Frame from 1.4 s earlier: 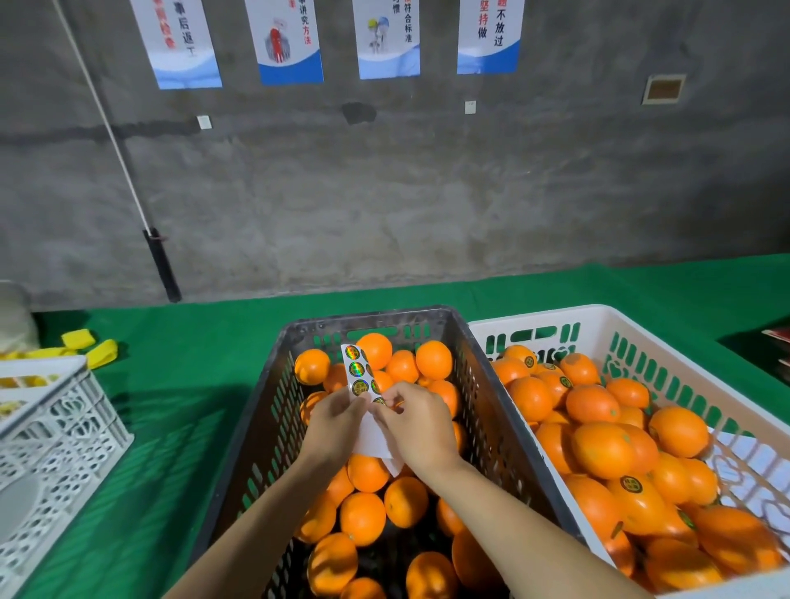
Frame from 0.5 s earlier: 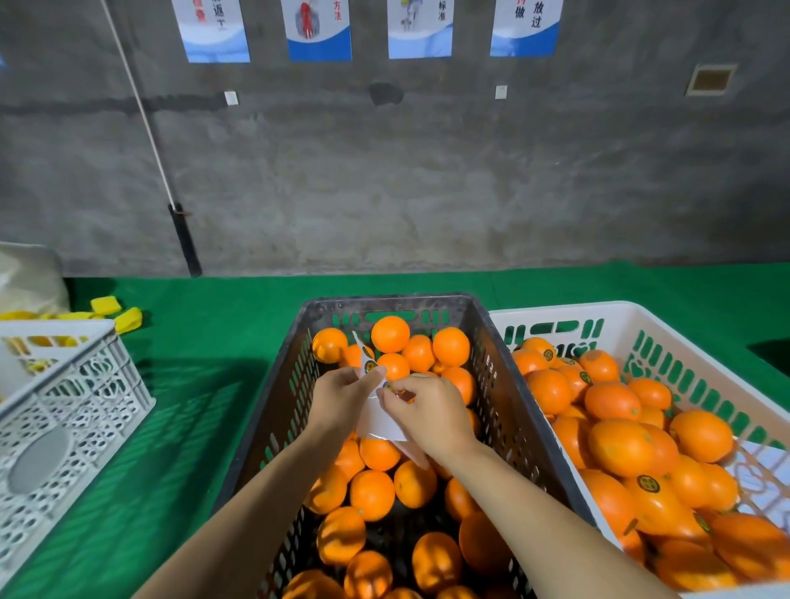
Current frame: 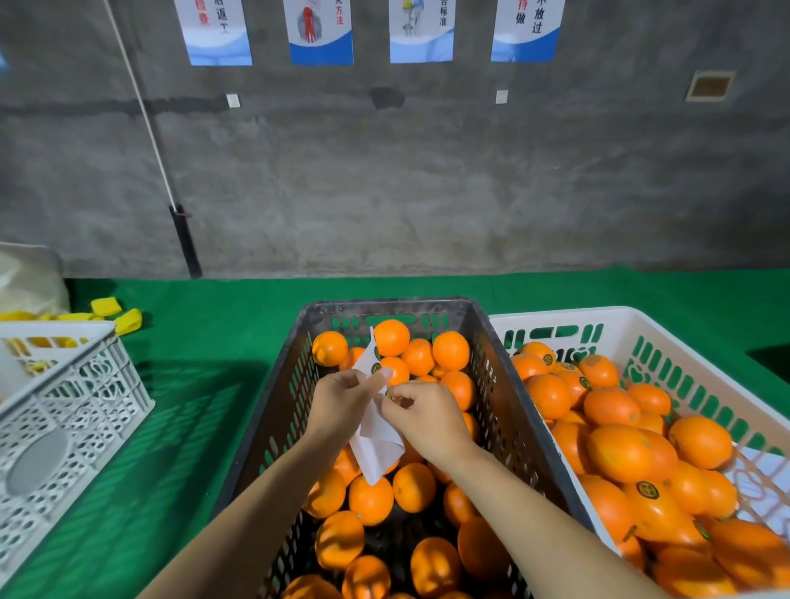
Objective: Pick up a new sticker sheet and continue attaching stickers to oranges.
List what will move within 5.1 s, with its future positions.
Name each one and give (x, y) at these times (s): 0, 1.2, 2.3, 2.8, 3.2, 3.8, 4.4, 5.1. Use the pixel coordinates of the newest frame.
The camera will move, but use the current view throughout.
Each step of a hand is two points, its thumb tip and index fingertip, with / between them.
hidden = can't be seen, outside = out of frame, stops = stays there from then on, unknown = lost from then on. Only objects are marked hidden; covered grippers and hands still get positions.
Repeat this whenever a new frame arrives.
white sticker sheet: (374, 420) (378, 385) (381, 383) (383, 385) (382, 385) (340, 355) (375, 388) (374, 389)
orange: hidden hidden hidden hidden hidden (466, 350) (602, 371) (602, 371)
left hand: (388, 370)/(379, 401) (369, 369)/(365, 389) (374, 376)/(368, 388) (376, 374)/(372, 387) (364, 376)/(367, 384) (321, 359)/(325, 366) (366, 371)/(368, 386) (375, 371)/(384, 370)
right hand: (378, 394)/(405, 422) (396, 379)/(405, 405) unknown

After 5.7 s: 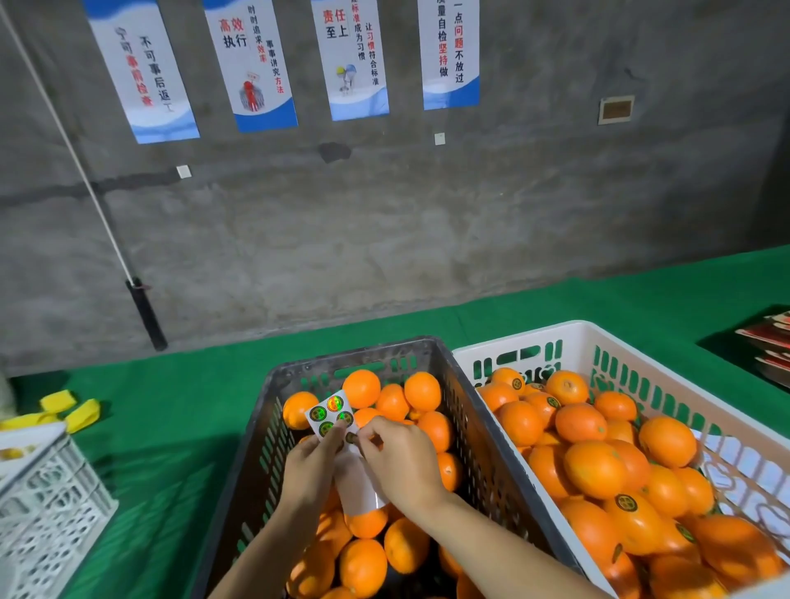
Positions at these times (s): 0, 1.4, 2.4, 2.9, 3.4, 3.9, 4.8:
white sticker sheet: (348, 452) (326, 428) (296, 425) (344, 450) (349, 470) (348, 449) (347, 466)
orange: (367, 519) (367, 519) (414, 383) (560, 421) (537, 440) stops
round sticker: (352, 438) (369, 499) (484, 448) (557, 415) hidden hidden hidden
left hand: (344, 421)/(348, 458) (319, 413)/(316, 452) (273, 410)/(282, 459) (330, 418)/(317, 461) (333, 437)/(346, 440) (341, 435)/(348, 442) (345, 422)/(341, 454)
right hand: (359, 431)/(360, 440) (384, 539)/(364, 483) (420, 373)/(397, 405) (479, 359)/(466, 360) (362, 440)/(359, 413) (360, 426)/(355, 413) (353, 439)/(351, 439)

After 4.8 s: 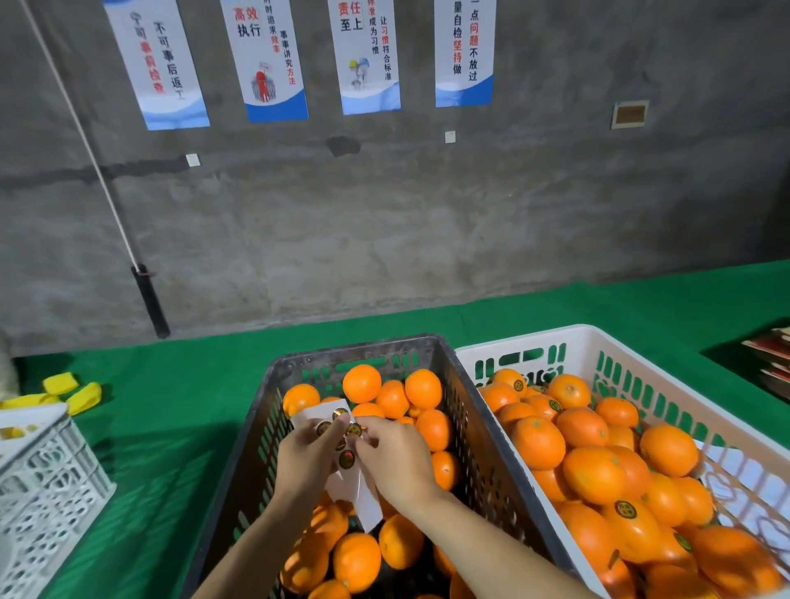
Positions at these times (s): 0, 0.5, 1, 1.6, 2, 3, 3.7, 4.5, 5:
white sticker sheet: (346, 459) (328, 434) hidden hidden hidden hidden (325, 406) stops
orange: (305, 564) (305, 564) (305, 564) (305, 564) (305, 564) (305, 564) (305, 564) (305, 564) (317, 526)
round sticker: (354, 431) (366, 417) hidden hidden hidden hidden (306, 551) (309, 550) hidden
left hand: (345, 416)/(340, 447) (314, 399)/(311, 440) unknown
right hand: (352, 433)/(350, 433) (372, 418)/(367, 429) unknown

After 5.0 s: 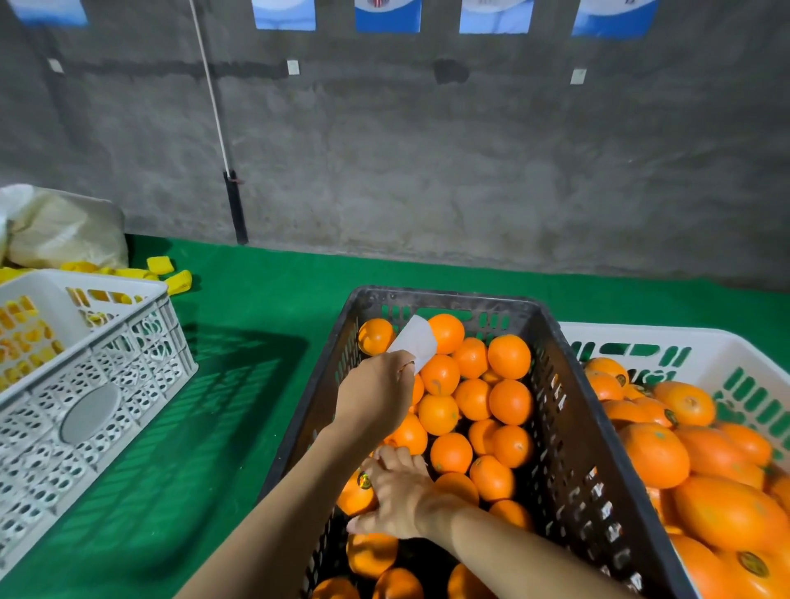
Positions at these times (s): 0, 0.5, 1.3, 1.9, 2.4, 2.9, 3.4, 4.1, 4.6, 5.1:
white sticker sheet: (413, 345) (399, 344) (428, 376) (413, 388) (408, 360) (403, 365) (413, 361) (420, 377) (419, 376) (379, 345)
orange: (377, 460) (395, 432) (699, 399) (756, 440) stops
orange: (456, 490) (456, 490) (456, 490) (456, 490) (456, 490) (456, 490) (456, 490) (456, 490) (453, 501) (477, 372)
round sticker: hidden hidden hidden (446, 384) (440, 373) (431, 375) (452, 474) (458, 486) (456, 487) (545, 451)
left hand: (405, 359)/(401, 388) (392, 326)/(393, 348) (401, 357)/(417, 350) (405, 338)/(406, 353) (425, 363)/(422, 368) (424, 353)/(419, 365) (412, 351)/(389, 378) (430, 364)/(397, 389) (431, 367)/(399, 395) (395, 337)/(397, 359)

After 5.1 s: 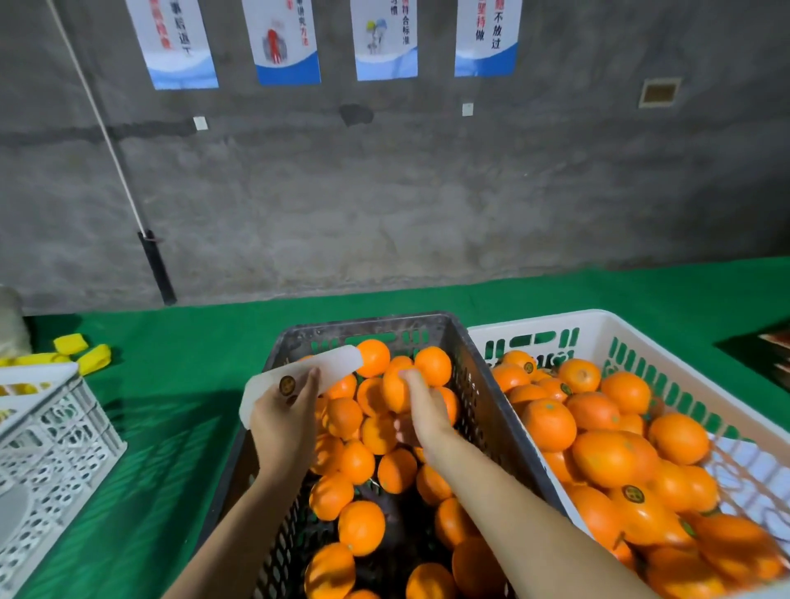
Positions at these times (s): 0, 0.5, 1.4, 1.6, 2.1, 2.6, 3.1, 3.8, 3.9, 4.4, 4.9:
white sticker sheet: (300, 380) (328, 392) (350, 408) (341, 396) (321, 388) (321, 379) (321, 380) (330, 386) (332, 386) (328, 386) (316, 385)
orange: (400, 387) (554, 376) (589, 375) stops
orange: (434, 484) (434, 484) (434, 484) (434, 484) (434, 484) (434, 484) (434, 484) (432, 484) (433, 485) (433, 484) (431, 368)
round sticker: (470, 444) (548, 379) hidden hidden hidden hidden hidden hidden hidden hidden hidden
left hand: (314, 370)/(318, 390) (344, 385)/(321, 424) (342, 378)/(352, 390) (355, 377)/(365, 413) (357, 380)/(337, 421) (310, 366)/(310, 403) (317, 367)/(300, 409) (331, 370)/(313, 412) (335, 372)/(316, 412) (334, 372)/(317, 413) (322, 369)/(309, 412)
right hand: (399, 371)/(401, 396) (525, 344)/(517, 352) (365, 400)/(358, 385) (366, 394)/(359, 377) (365, 394)/(361, 386) (415, 412)/(413, 404) (436, 433)/(430, 438) (445, 425)/(437, 442) (438, 433)/(435, 459) (437, 421)/(422, 459) (448, 358)/(416, 383)

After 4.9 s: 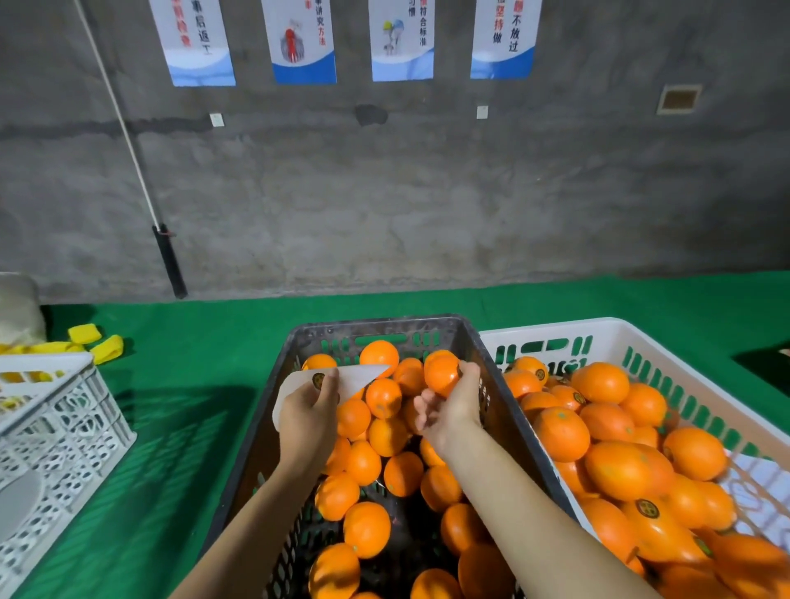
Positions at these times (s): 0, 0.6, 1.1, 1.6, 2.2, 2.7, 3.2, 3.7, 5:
white sticker sheet: (327, 384) (372, 406) (367, 409) (367, 410) (364, 411) (366, 408) (358, 413) (355, 412) (363, 409)
orange: (443, 372) (558, 374) stops
left hand: (333, 368)/(319, 411) (359, 386)/(347, 412) (352, 377)/(382, 393) (359, 387)/(360, 420) (358, 388)/(362, 398) (359, 389)/(357, 415) (349, 388)/(347, 415) (339, 382)/(346, 407) (339, 381)/(336, 409)
right hand: (460, 361)/(427, 386) (432, 360)/(426, 358) (365, 406)/(364, 372) (366, 410)/(360, 388) (369, 407)/(367, 408) (369, 404)/(371, 404) (363, 409)/(364, 391) (372, 399)/(368, 405) (392, 540)/(379, 496)

